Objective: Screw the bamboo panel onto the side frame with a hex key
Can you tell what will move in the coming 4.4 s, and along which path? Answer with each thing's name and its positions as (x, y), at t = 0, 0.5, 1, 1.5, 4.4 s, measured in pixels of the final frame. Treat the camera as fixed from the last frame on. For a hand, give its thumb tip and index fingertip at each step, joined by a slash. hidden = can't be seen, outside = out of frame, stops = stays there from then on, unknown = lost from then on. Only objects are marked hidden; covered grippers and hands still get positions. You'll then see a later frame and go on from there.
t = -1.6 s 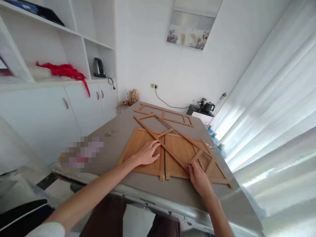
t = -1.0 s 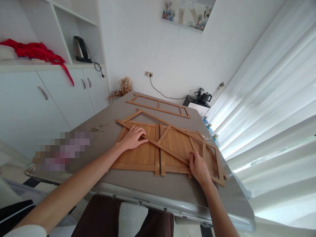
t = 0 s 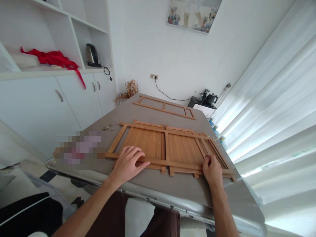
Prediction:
bamboo side frame: (167, 145) (167, 147) (166, 147) (167, 147) (179, 91)
bamboo shelf panel: (183, 150) (183, 150) (183, 150) (183, 150) (174, 138)
left hand: (147, 163)/(143, 158) (135, 163)/(132, 157) (133, 160)/(132, 154) (133, 160)/(132, 156) (130, 93)/(126, 96)
right hand: (201, 157)/(205, 154) (201, 162)/(206, 159) (201, 162)/(206, 159) (202, 163)/(206, 162) (179, 157)/(183, 149)

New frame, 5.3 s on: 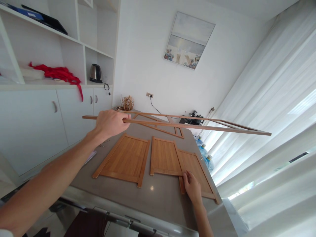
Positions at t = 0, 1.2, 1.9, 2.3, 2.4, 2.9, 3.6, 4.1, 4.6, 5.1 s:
bamboo side frame: (170, 120) (172, 148) (167, 162) (168, 160) (167, 159) (167, 154) (163, 154) (163, 150) (162, 148) (163, 146)
bamboo shelf panel: (165, 157) (158, 157) (158, 157) (157, 156) (156, 156) (157, 152) (158, 152) (159, 147) stops
bamboo shelf panel: (126, 159) (126, 159) (126, 159) (118, 157) (121, 154) (129, 143) (131, 138) stops
bamboo shelf panel: (195, 174) (195, 174) (195, 174) (195, 174) (195, 174) (195, 174) (195, 174) (190, 168) (186, 160) (185, 154)
left hand: (130, 119)/(126, 122) (140, 148)/(140, 142) (137, 173)/(138, 166) (126, 182)/(131, 164) (127, 176)/(131, 162) (134, 158)/(135, 152) (143, 160)/(144, 153) (145, 160)/(145, 154) (146, 158)/(146, 152) unknown
right hand: (183, 176)/(187, 172) (194, 187)/(199, 185) (168, 184)/(171, 177) (156, 174)/(158, 166) (155, 172)/(157, 165) (156, 166)/(158, 161) (156, 165)/(159, 159) (187, 189)/(190, 183) (180, 174)/(184, 169) (177, 166)/(181, 162)

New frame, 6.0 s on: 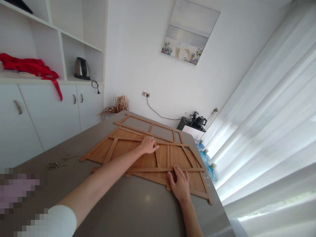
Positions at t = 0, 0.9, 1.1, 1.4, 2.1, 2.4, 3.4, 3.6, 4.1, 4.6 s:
bamboo side frame: (156, 157) (156, 162) (156, 162) (156, 162) (155, 161) (155, 161) (150, 167) (146, 179) outside outside
left hand: (157, 147)/(156, 142) (177, 149)/(177, 145) (178, 151)/(178, 147) (165, 159)/(166, 154) (124, 172)/(127, 163) (125, 171)/(128, 162) (123, 175)/(125, 166) (113, 191)/(117, 180) outside outside
right hand: (168, 173)/(172, 167) (162, 182)/(170, 167) (161, 184)/(169, 168) (165, 180)/(169, 170) (166, 184)/(170, 176) (166, 184)/(169, 177) (164, 190)/(168, 182) (163, 205)/(166, 194) outside outside

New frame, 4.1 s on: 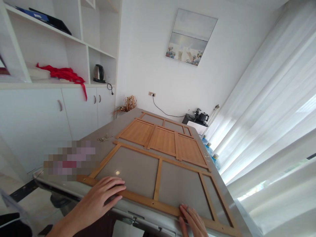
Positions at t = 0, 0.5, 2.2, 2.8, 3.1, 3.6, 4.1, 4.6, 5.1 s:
left hand: (119, 195)/(126, 188) (120, 192)/(126, 185) (126, 150)/(123, 145) (129, 142)/(129, 135) (147, 158)/(150, 151) (142, 168)/(143, 162) (138, 153)/(139, 146) (142, 166)/(144, 161) (133, 157)/(133, 152)
right hand: (183, 218)/(180, 207) (183, 214)/(181, 204) (199, 178)/(204, 175) (202, 180)/(207, 179) (205, 184)/(209, 182) (199, 181)/(204, 179) (200, 181)/(205, 178) (200, 181)/(204, 178) (204, 182)/(208, 180)

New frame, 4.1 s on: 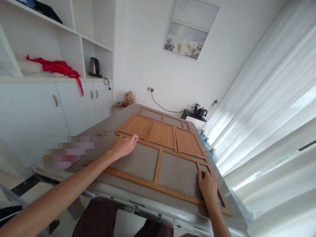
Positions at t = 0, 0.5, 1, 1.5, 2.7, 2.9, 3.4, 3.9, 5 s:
bamboo side frame: (158, 166) (158, 166) (161, 171) (173, 183) (170, 131) (167, 132) (159, 141) (161, 158) (160, 161)
small metal screw: hidden hidden hidden hidden hidden hidden hidden (165, 145) (167, 153)
left hand: (137, 147)/(138, 141) (142, 160)/(143, 155) (132, 151)/(133, 146) (131, 150)/(131, 144) (157, 224)/(159, 221) (155, 149)/(155, 152) (166, 139)/(167, 135) (170, 153)/(170, 150) (171, 163)/(172, 161)
right hand: (198, 173)/(202, 170) (197, 173)/(201, 170) (201, 174)/(205, 172) (215, 182)/(220, 182) (225, 146)/(227, 149) (219, 147)/(222, 149) (223, 156)/(229, 156) (187, 135)/(188, 126) (176, 144)/(171, 142)

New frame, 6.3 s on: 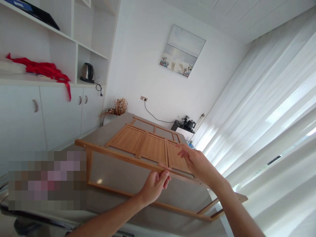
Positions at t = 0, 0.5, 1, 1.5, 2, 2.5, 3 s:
bamboo side frame: (158, 184) (151, 180) (152, 183) (153, 186) (155, 189) (155, 181) (154, 177)
bamboo shelf panel: (154, 149) (154, 149) (154, 147) (157, 138) (168, 136) (167, 141) (161, 140)
left hand: (168, 170)/(171, 172) (168, 181)/(171, 183) unknown
right hand: (183, 151)/(175, 144) (149, 156)/(150, 152) (147, 160)/(147, 156) (156, 141)/(157, 137) (174, 124)/(177, 121) (170, 128)/(174, 126) (170, 125)/(174, 123)

